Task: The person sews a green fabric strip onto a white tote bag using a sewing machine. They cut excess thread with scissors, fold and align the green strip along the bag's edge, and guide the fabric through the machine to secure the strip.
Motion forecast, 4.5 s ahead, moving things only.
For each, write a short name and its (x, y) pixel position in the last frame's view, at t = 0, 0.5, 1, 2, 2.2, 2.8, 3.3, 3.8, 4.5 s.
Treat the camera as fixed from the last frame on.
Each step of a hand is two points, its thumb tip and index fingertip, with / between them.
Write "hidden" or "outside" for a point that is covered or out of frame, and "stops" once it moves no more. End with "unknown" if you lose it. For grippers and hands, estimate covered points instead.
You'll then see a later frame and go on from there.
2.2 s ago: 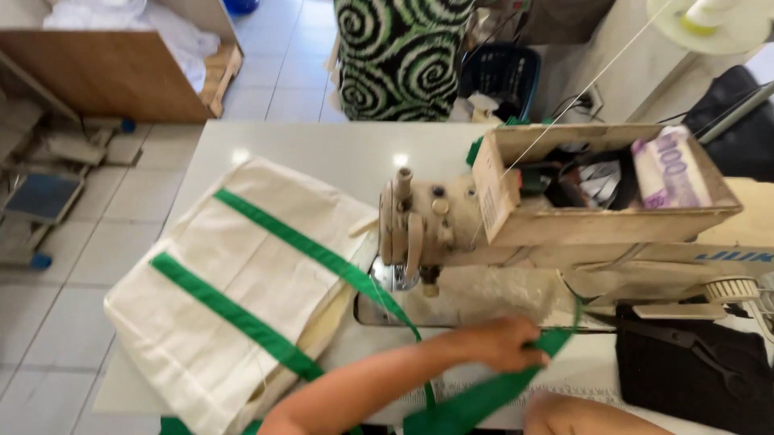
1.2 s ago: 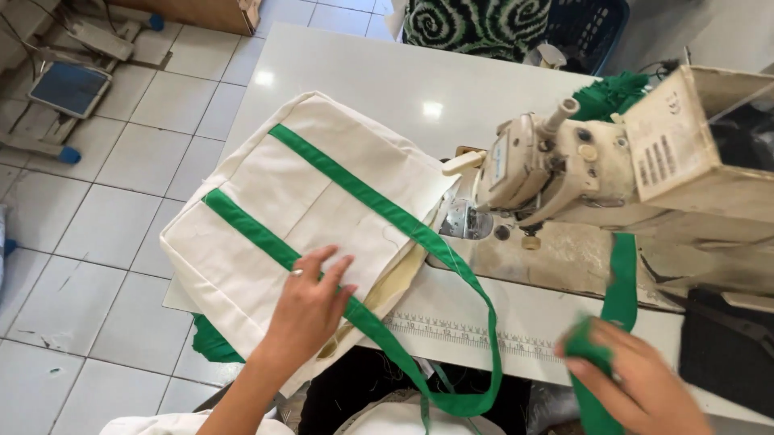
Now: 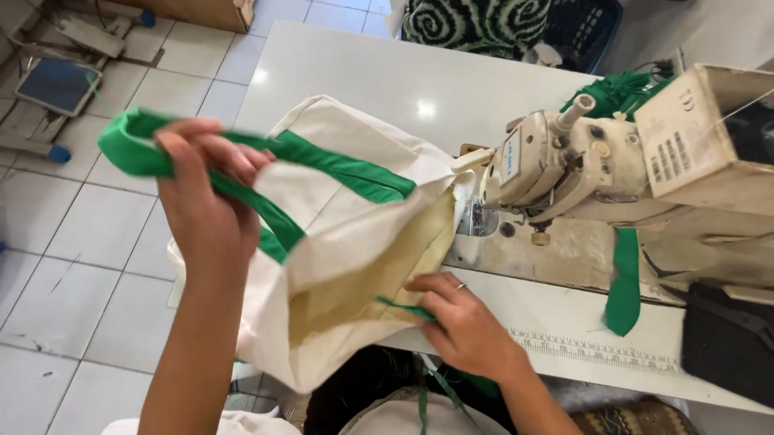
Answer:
white tote bag with green handles: (333, 242) (311, 220) (313, 227) (273, 210) (272, 201) (260, 206) (319, 251) (343, 269) (340, 250)
long green fabric strip: (441, 332) (421, 315) (418, 329) (410, 271) (435, 280) (390, 269) (563, 344) (582, 325) (583, 336)
left hand: (182, 145)/(244, 158) (179, 214)/(212, 193) (179, 221)/(227, 205) (314, 298)/(317, 299) (270, 271)/(276, 238) (230, 252)/(250, 234) (423, 274)/(436, 260) (445, 259)/(459, 222) (435, 215)/(435, 226)
right hand: (420, 316)/(417, 310) (414, 309)/(418, 307) (389, 305)/(389, 293) (409, 225)/(400, 228) (395, 243)/(391, 236) (361, 266)/(367, 265) (530, 315)/(524, 296) (543, 313)/(544, 281) (502, 299)/(509, 266)

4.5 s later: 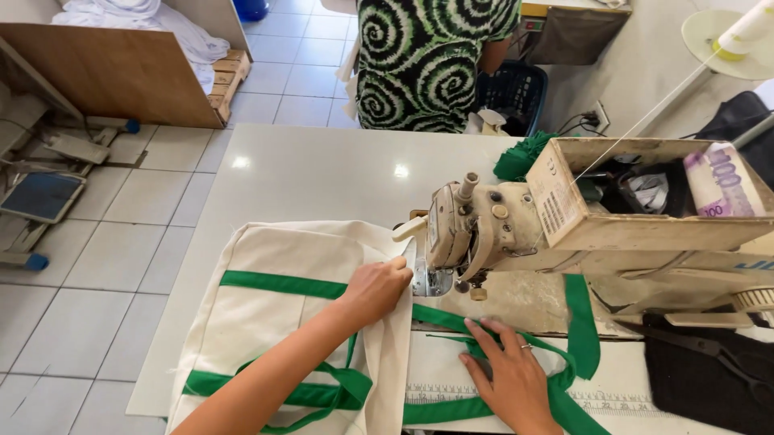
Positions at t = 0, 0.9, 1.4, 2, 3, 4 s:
white tote bag with green handles: (302, 326) (317, 332) (317, 332) (313, 331) (309, 346) (310, 362)
long green fabric strip: (544, 384) (568, 391) (571, 394) (566, 376) (410, 373) (403, 382)
left hand: (393, 278)/(393, 289) (311, 266)/(285, 270) (174, 196)/(161, 179) (418, 340)/(423, 305) (367, 317)/(355, 315) (392, 350)/(399, 317)
right hand: (463, 356)/(466, 321) (472, 362)/(479, 322) (471, 359)/(479, 320) (470, 363)/(474, 319) (401, 324)/(401, 328) (412, 331)/(404, 311)

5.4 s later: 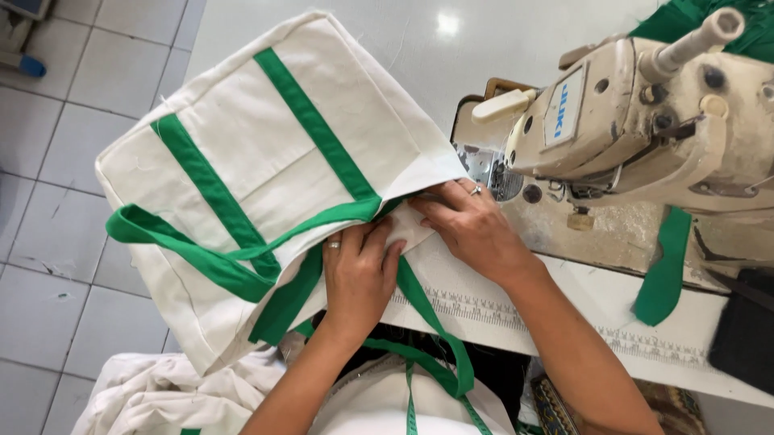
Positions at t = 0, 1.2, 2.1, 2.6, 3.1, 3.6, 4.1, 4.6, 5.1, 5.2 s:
white tote bag with green handles: (272, 193) (288, 185) (294, 186) (294, 185) (292, 178) (295, 181) (298, 193) (289, 186) stops
long green fabric strip: (308, 272) (325, 274) (345, 266) (342, 267) (336, 279) (354, 260) (348, 264) stops
left hand: (400, 241)/(389, 220) (424, 259)/(397, 231) (430, 256)/(428, 224) (430, 249)/(426, 237) (409, 250)/(415, 216) (403, 233)/(419, 218) (449, 249)/(437, 215) (436, 243)/(426, 221) (424, 229)/(424, 214) (422, 228)/(422, 217)
right hand: (420, 220)/(411, 209) (433, 226)/(444, 222) (448, 224)/(435, 206) (449, 236)/(451, 222) (462, 214)/(468, 224) (457, 221)/(458, 226) (458, 222)/(461, 218) (446, 218)/(449, 209) (447, 209)/(448, 208) (447, 209)/(448, 205)

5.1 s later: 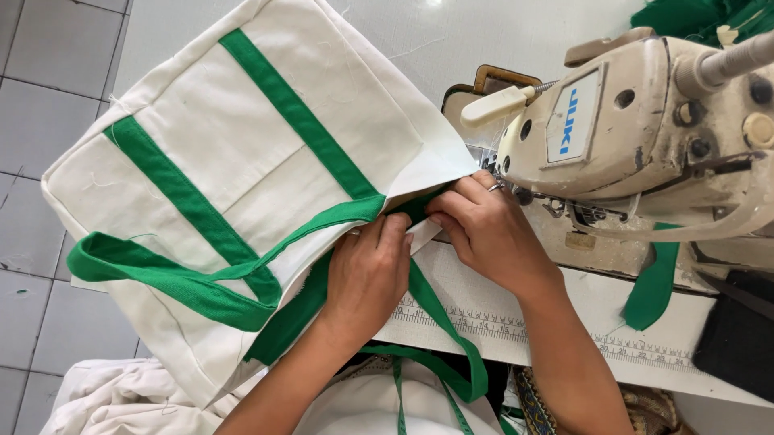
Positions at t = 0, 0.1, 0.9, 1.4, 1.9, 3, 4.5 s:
white tote bag with green handles: (248, 187) (250, 185) (249, 184) (247, 182) (251, 181) (249, 184) (263, 182)
long green fabric strip: (317, 280) (317, 281) (310, 285) (302, 292) (301, 294) (306, 291) (315, 276)
left hand: (407, 237)/(407, 220) (404, 235)/(404, 223) (399, 232)/(400, 225) (405, 242)/(397, 228) (405, 250)/(399, 244) (401, 233)/(396, 220) (395, 238)/(407, 224)
right hand: (432, 215)/(433, 213) (432, 215)/(433, 210) (430, 212)/(430, 209) (432, 212)/(435, 212) (434, 224)/(440, 220) (429, 216)/(435, 207) (438, 217)/(445, 225)

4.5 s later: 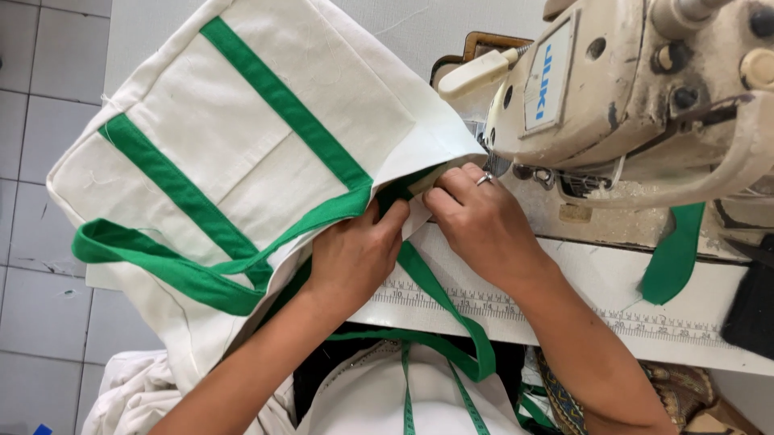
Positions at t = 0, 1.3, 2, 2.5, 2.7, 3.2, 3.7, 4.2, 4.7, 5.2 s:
white tote bag with green handles: (248, 175) (309, 193) (340, 216) (335, 214) (341, 207) (344, 216) (355, 212) (350, 223) (339, 233) (348, 228)
long green fabric strip: (308, 266) (417, 246) (459, 262) (455, 256) (456, 254) (459, 259) (466, 260) (459, 266) (457, 255) (458, 242)
left hand: (389, 223)/(399, 208) (441, 191)/(453, 157) (472, 203)/(485, 160) (474, 198)/(484, 163) (477, 197)/(484, 164) (479, 197)/(484, 169) (484, 197)/(486, 177) (479, 208)/(487, 180) (395, 295)/(372, 292) (447, 355)/(447, 354)
right hand: (431, 197)/(439, 205) (533, 211)/(504, 171) (565, 174)/(555, 139) (548, 170)/(544, 141) (557, 190)/(554, 156) (586, 233)/(586, 204) outside outside (469, 350)/(464, 323) (514, 324)/(494, 309)

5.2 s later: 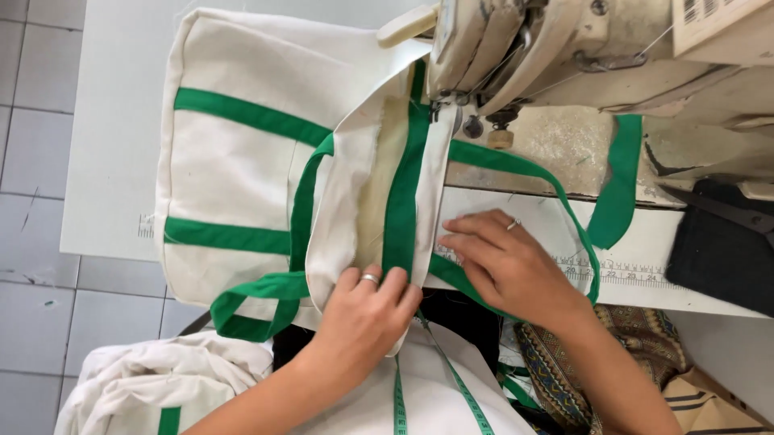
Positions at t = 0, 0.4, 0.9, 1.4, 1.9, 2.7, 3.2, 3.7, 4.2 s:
white tote bag with green handles: (302, 175) (285, 187) (278, 187) (286, 193) (288, 196) (291, 196) (290, 197) (295, 198) (301, 187)
left hand: (401, 293)/(400, 292) (327, 255)/(330, 259) (380, 299)/(385, 289) (381, 320)/(367, 321) (376, 303)/(371, 302) (396, 323)/(382, 315) (389, 336)/(390, 317) (398, 294)/(399, 285) (406, 278)/(412, 263)
right hand: (456, 254)/(438, 241) (412, 246)/(377, 237) (416, 270)/(419, 269) (418, 279)/(411, 274) (407, 296)/(406, 296) (406, 294)/(411, 293) (403, 314)/(413, 307) (425, 305)/(415, 315) (434, 311)/(422, 315)

